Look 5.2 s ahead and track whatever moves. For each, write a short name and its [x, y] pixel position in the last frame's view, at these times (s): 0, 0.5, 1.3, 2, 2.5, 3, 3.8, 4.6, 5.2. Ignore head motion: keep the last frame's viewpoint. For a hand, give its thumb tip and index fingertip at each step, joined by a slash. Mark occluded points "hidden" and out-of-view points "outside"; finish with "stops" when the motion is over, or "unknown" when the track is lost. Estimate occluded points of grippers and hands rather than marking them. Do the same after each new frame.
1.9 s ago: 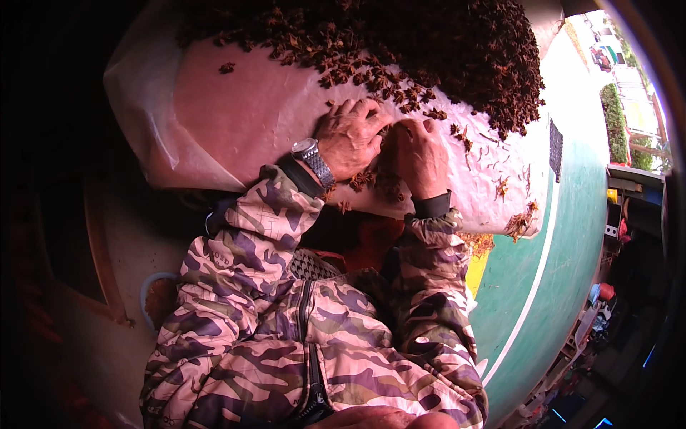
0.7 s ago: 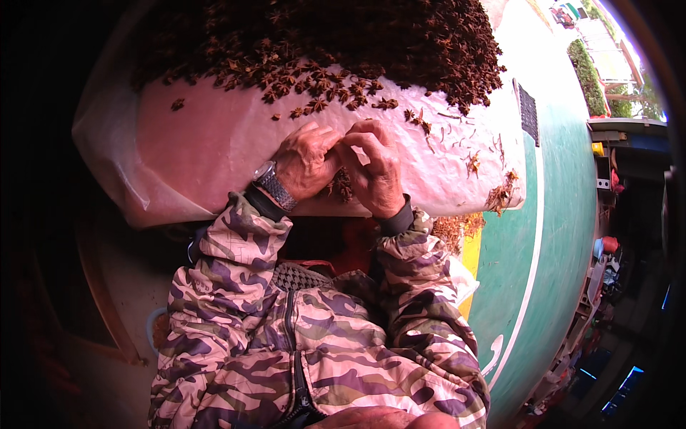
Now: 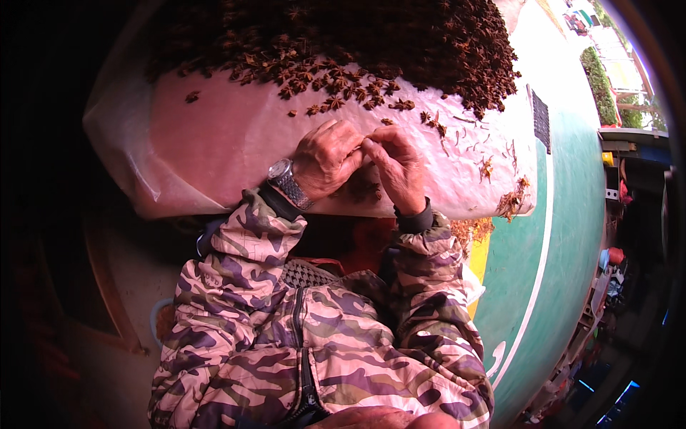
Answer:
left hand: [360, 150]/[363, 138] [369, 157]/[352, 160] [369, 157]/[373, 135] [356, 139]/[357, 135] [368, 166]/[364, 154] [359, 155]/[358, 145] [359, 156]/[360, 142] [342, 117]/[351, 115] [360, 150]/[353, 143]
right hand: [367, 144]/[369, 138] [438, 122]/[439, 122] [380, 137]/[385, 125] [367, 151]/[365, 145] [404, 95]/[412, 77] [387, 118]/[395, 114] [380, 103]/[387, 97] [366, 111]/[368, 112] [390, 86]/[392, 88]

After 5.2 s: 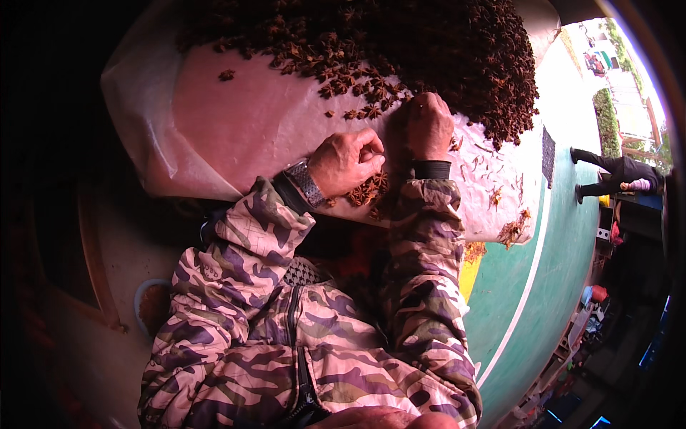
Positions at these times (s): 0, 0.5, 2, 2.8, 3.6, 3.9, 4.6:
left hand: [381, 160]/[376, 152] [378, 152]/[375, 145] [374, 145]/[371, 141] [346, 111]/[346, 100] [354, 121]/[358, 103] [358, 125]/[363, 105] [378, 149]/[385, 126]
right hand: [418, 101]/[420, 103] [423, 123]/[428, 121] [434, 142]/[435, 122] [392, 129]/[390, 111] [418, 141]/[419, 129] [409, 125]/[402, 101] [405, 120]/[399, 98]

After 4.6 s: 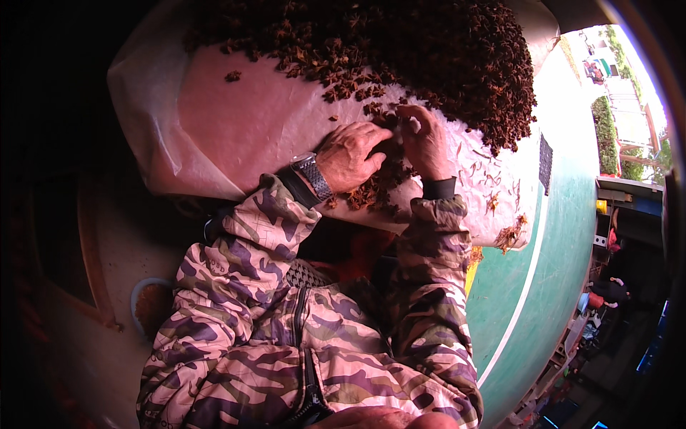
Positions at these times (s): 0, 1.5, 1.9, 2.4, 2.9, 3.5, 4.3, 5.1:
left hand: [380, 154]/[387, 132] [360, 130]/[367, 111] [360, 128]/[364, 120] [366, 131]/[367, 125] [357, 130]/[369, 116] [354, 130]/[367, 115] [363, 153]/[373, 136] [346, 197]/[357, 187]
right hand: [406, 126]/[401, 105] [375, 133]/[377, 129] [374, 135]/[376, 128] [389, 131]/[392, 127] [444, 130]/[447, 117] [409, 130]/[399, 111] [381, 145]/[380, 132] [375, 184]/[374, 171]

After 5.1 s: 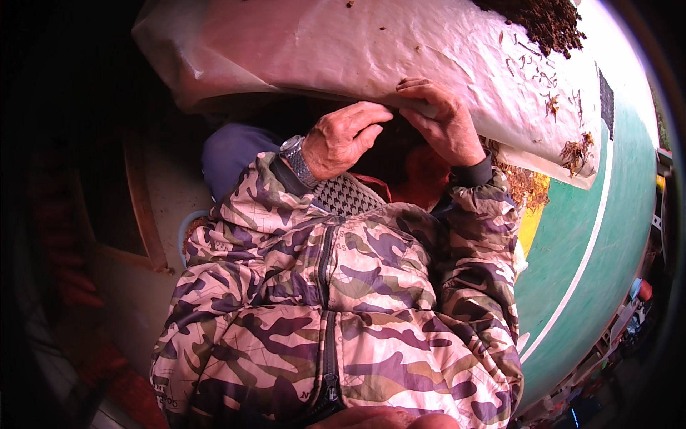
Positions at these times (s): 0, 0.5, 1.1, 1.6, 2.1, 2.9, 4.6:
red plastic bag: [394, 167] [383, 164] [379, 162] [373, 150] [379, 141] [382, 147] [390, 174]
left hand: [375, 127]/[387, 114] [353, 185]/[356, 169] [338, 179]/[338, 178] [320, 171]/[320, 171] [325, 167]/[327, 166] [315, 106]/[319, 111] [373, 151]/[378, 125]
right hand: [408, 108]/[402, 92] [427, 80]/[430, 71] [428, 83]/[432, 73] [423, 97]/[424, 85] [382, 180]/[378, 169] [399, 175]/[399, 174] [394, 217]/[391, 212]

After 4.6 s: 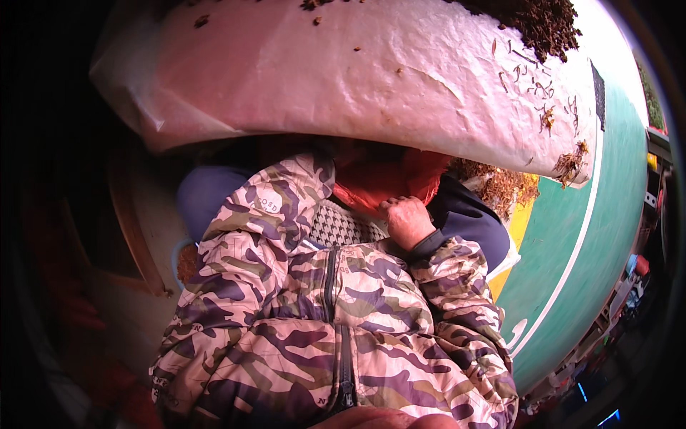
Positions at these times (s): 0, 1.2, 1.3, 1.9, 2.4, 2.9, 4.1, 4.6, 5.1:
red plastic bag: [384, 177] [373, 175] [376, 172] [380, 167] [376, 163] [375, 170] [373, 163] [368, 183] [368, 183]
left hand: [364, 149]/[367, 122] [357, 164]/[361, 137] [356, 163]/[360, 135] [357, 163]/[361, 140] [352, 159]/[355, 142] [344, 159]/[345, 144] [343, 166]/[344, 156] [378, 153]/[373, 148] outside/[177, 7]
right hand: [389, 217]/[385, 213] [389, 205]/[386, 202] [392, 201]/[391, 198] [399, 199]/[402, 197] [371, 165]/[370, 141] [391, 143]/[397, 126] [392, 145]/[406, 144] [393, 174]/[399, 167] [426, 80]/[434, 74]

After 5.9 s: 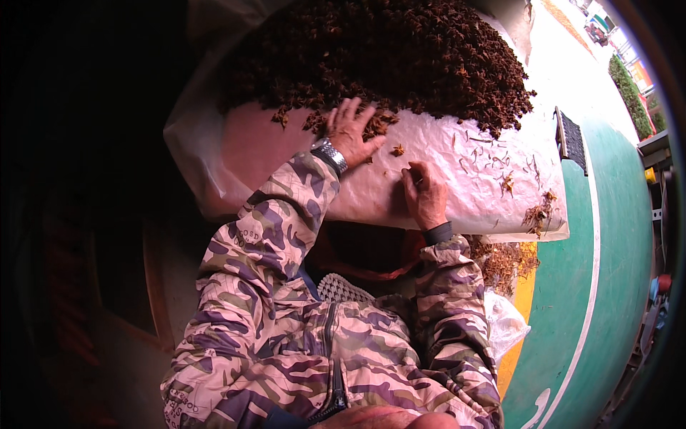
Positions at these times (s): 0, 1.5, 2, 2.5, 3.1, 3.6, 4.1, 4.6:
handful of star anise: [359, 122] [366, 158] [350, 159] [339, 152] stops
pale yellowish star anise: hidden [360, 173] [360, 173] [360, 173] [405, 150] [419, 145] [416, 153] [422, 156]
left hand: [384, 140]/[371, 107] [376, 193]/[364, 138] [365, 187]/[356, 139] [346, 160]/[343, 135] [352, 165]/[353, 141] [369, 174]/[370, 149] [388, 175]/[388, 168] [389, 172]/[396, 171]
right hand: [406, 172]/[412, 167] [428, 147]/[433, 147] [411, 160]/[411, 151] [371, 189]/[369, 174] [404, 156]/[405, 157] [413, 154]/[417, 147] [414, 159]/[417, 146] [415, 160]/[415, 145]

